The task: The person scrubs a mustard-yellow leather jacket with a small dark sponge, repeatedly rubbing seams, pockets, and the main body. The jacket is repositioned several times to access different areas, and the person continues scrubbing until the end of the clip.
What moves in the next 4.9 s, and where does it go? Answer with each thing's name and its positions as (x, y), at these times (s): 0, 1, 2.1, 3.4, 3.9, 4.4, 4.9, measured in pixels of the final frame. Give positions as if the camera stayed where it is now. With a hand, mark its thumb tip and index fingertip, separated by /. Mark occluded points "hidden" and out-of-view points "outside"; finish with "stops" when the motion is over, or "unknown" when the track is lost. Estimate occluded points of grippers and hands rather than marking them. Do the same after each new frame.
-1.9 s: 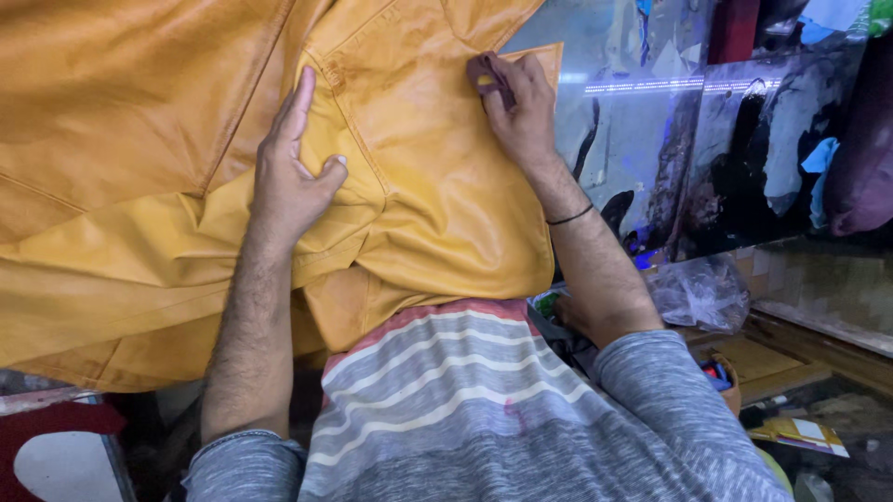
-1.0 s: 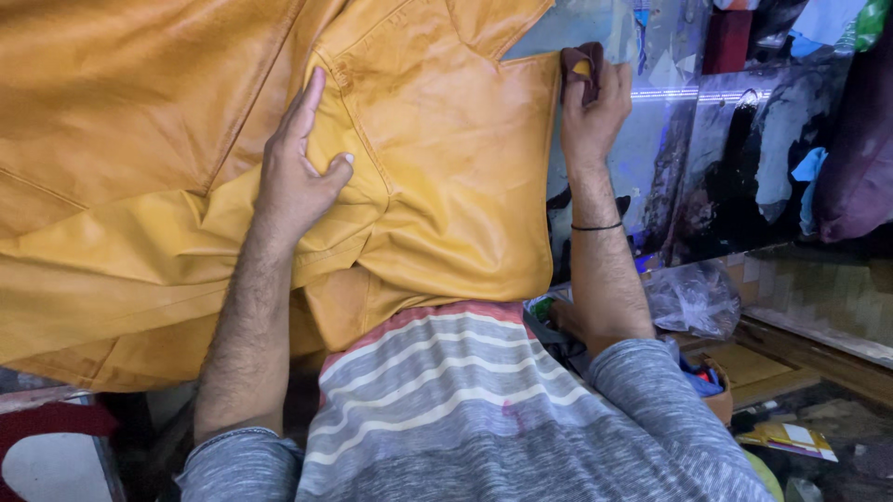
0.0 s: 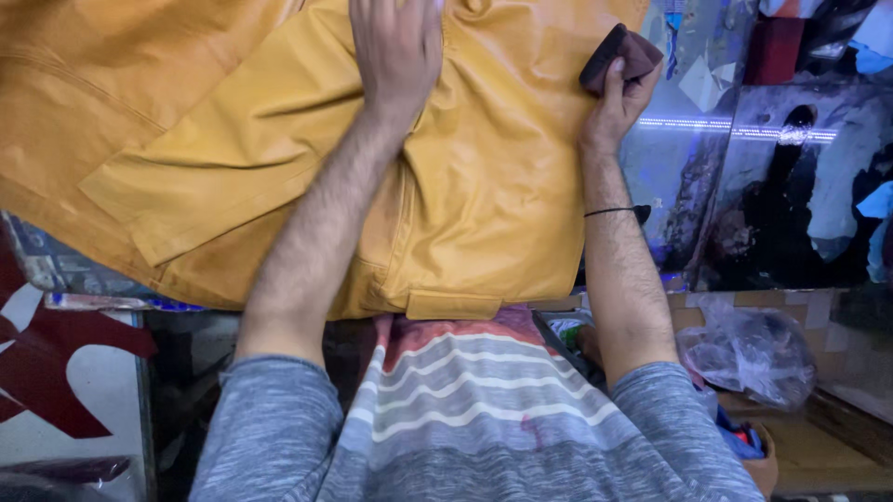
mustard-yellow leather jacket: (307, 132) (288, 153) (205, 155) (156, 58) (147, 56) (128, 66) (155, 110)
small dark sponge: (619, 59) outside (487, 129) (340, 140) (329, 92) (362, 177) (395, 176)
right hand: (622, 58)/(637, 39) outside (486, 138)/(493, 111) (367, 151)/(374, 126) (360, 106)/(360, 78) (378, 187)/(382, 163) (386, 172)/(394, 155)

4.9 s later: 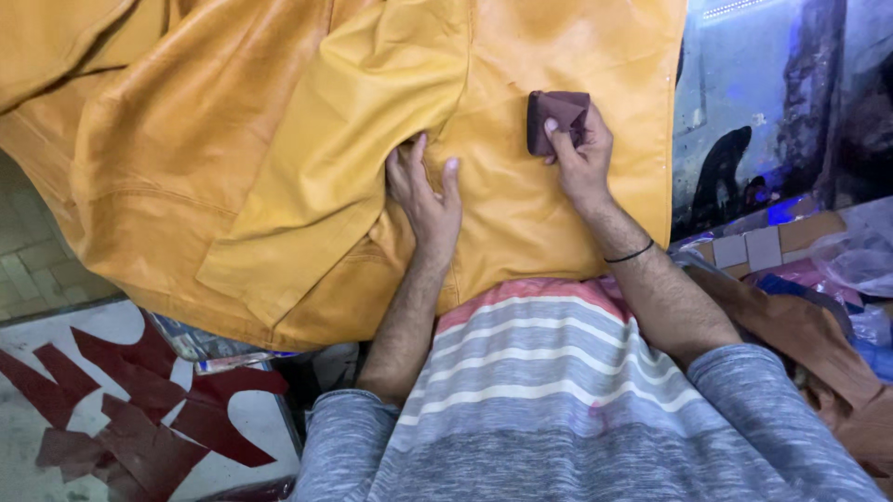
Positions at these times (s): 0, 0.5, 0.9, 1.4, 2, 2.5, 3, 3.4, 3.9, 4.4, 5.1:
mustard-yellow leather jacket: (335, 146) (357, 179) (354, 183) (352, 171) (352, 170) (365, 185) (365, 195) (363, 192) (356, 202) (348, 195) (350, 183)
small dark sponge: (557, 121) (522, 120) (474, 156) (528, 114) (502, 89) (499, 116) (476, 133) (459, 158) (483, 149) (525, 149) (533, 96)
left hand: (453, 163)/(424, 142) (448, 146)/(433, 121) (447, 148)/(437, 120) (442, 161)/(438, 136) (460, 186)/(437, 118) (445, 224)/(438, 124) (443, 227)/(439, 116) (444, 225)/(437, 116) (437, 213)/(435, 118) (422, 177)/(401, 144) (428, 195)/(396, 166)
right hand: (547, 120)/(548, 100) (518, 145)/(515, 121) (495, 144)/(487, 118) (530, 125)/(526, 102) (505, 107)/(499, 86) (497, 137)/(498, 124) (474, 146)/(472, 136) (467, 162)/(461, 144) (484, 152)/(481, 137) (529, 149)/(532, 134) (530, 114)/(527, 94)

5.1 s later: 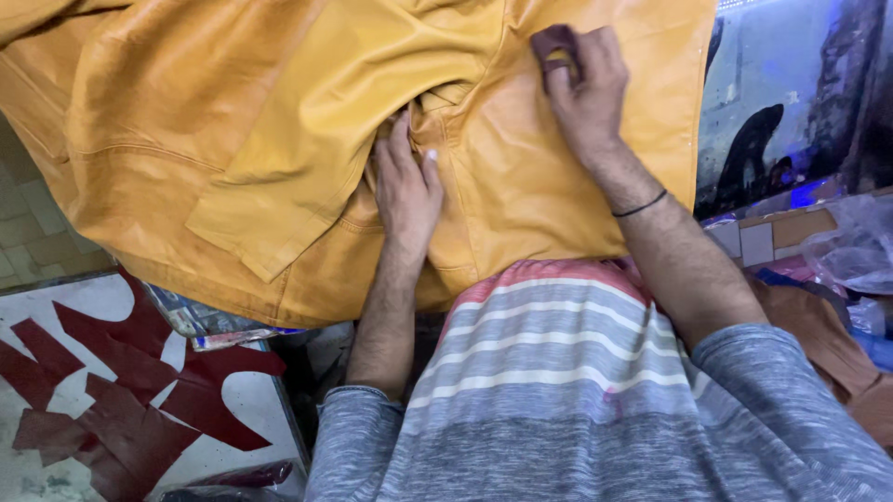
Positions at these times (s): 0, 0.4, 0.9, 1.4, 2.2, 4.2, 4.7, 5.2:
mustard-yellow leather jacket: (349, 132) (354, 134) (354, 147) (354, 140) (352, 137) hidden hidden (363, 72)
small dark sponge: (555, 50) (512, 147) (459, 196) (516, 203) (522, 164) (576, 102) (576, 23) (573, 154)
left hand: (432, 152)/(401, 116) (430, 163)/(425, 137) (424, 171)/(427, 145) (421, 171)/(417, 138) (419, 165)/(410, 132) unknown
right hand: (549, 71)/(550, 47) (530, 164)/(511, 142) (482, 189)/(458, 175) (540, 194)/(519, 176) (538, 181)/(517, 167) (594, 112)/(577, 101) (568, 86)/(557, 68) (605, 130)/(588, 118)

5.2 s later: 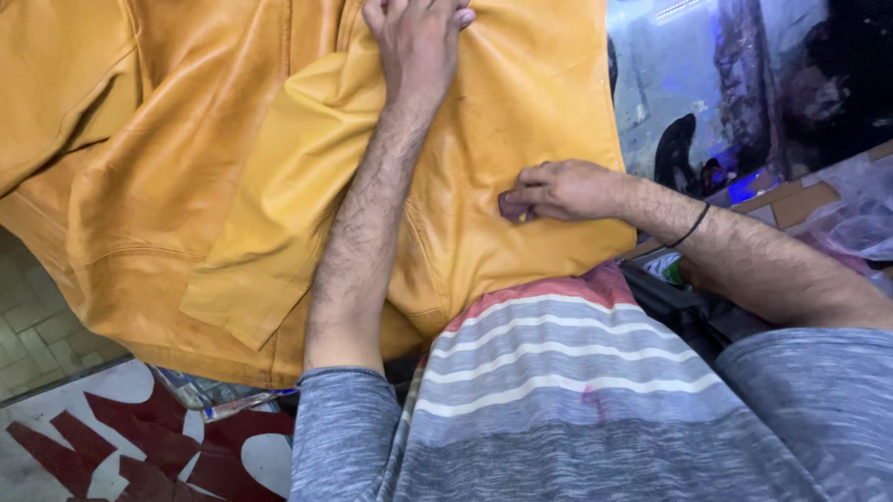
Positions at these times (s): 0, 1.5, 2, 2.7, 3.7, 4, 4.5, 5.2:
mustard-yellow leather jacket: (300, 167) (368, 135) (331, 163) (233, 182) (208, 147) (201, 144) (188, 130) (211, 116)
small dark sponge: (513, 205) outside outside outside (369, 63) (396, 126) (489, 36) outside
left hand: (464, 8)/(457, 2) (354, 41)/(336, 20) (377, 164)/(339, 138) (315, 35)/(284, 7) (292, 17)/(283, 15) (282, 15)/(272, 15) (296, 43)/(288, 12) outside
right hand: (539, 180)/(520, 172) outside outside outside (383, 97)/(363, 69) (417, 133)/(404, 115) (479, 42)/(485, 22) outside

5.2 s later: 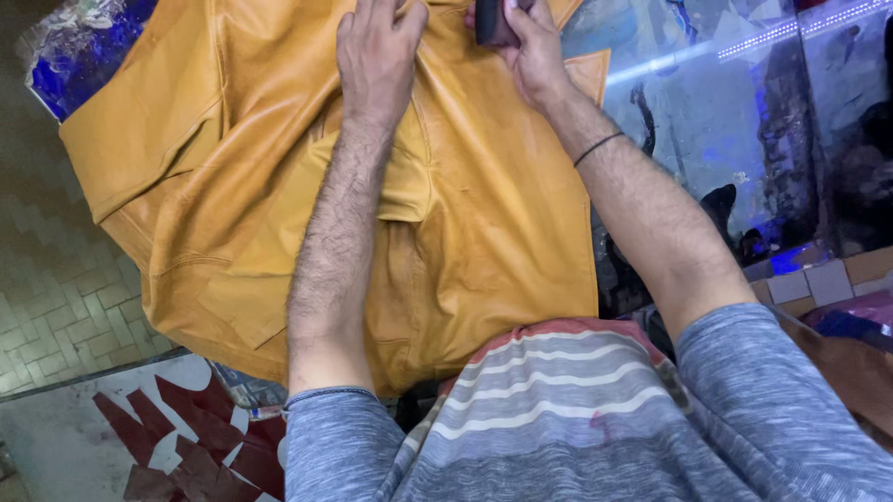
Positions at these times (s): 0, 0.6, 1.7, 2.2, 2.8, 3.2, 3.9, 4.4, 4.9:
mustard-yellow leather jacket: (321, 174) (327, 195) (335, 190) (326, 184) (384, 101) (450, 175) (468, 217) (475, 230) (457, 241)
small dark sponge: (495, 20) (509, 25) (448, 32) (490, 147) (891, 49) outside outside outside outside
left hand: (404, 39)/(406, 22) (422, 158)/(377, 101) (376, 83)/(366, 81) (369, 79)/(358, 79) (402, 191)/(389, 181) (460, 212)/(445, 199) (459, 240)/(445, 226) (463, 242)/(450, 229) (449, 253)/(436, 244)
right hand: outside (526, 4)/outside (454, 82)/(441, 52) (500, 157)/(486, 148) outside outside outside outside outside

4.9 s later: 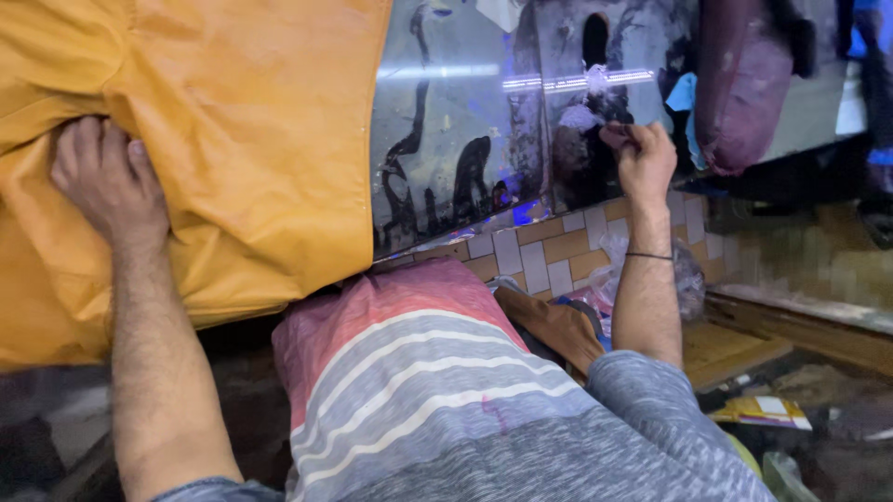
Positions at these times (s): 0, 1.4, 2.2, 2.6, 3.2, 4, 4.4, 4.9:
mustard-yellow leather jacket: (160, 139) (92, 151) (106, 131) (49, 163) (13, 187) (35, 177) (33, 178) (34, 169)
small dark sponge: (617, 137) outside outside (441, 80) (471, 137) (460, 152) stops
left hand: (140, 150)/(125, 136) (117, 24)/(51, 8) (365, 145)/(328, 100) (239, 101)/(249, 95) (290, 168)/(266, 147) (268, 162)/(243, 129) (320, 182)/(257, 123) (280, 142)/(216, 97)
right hand: (625, 151)/(615, 136) outside outside (462, 77)/(442, 62) (476, 137)/(505, 108) (302, 76)/(264, 80) (290, 68)/(246, 80) (289, 75)/(249, 77)

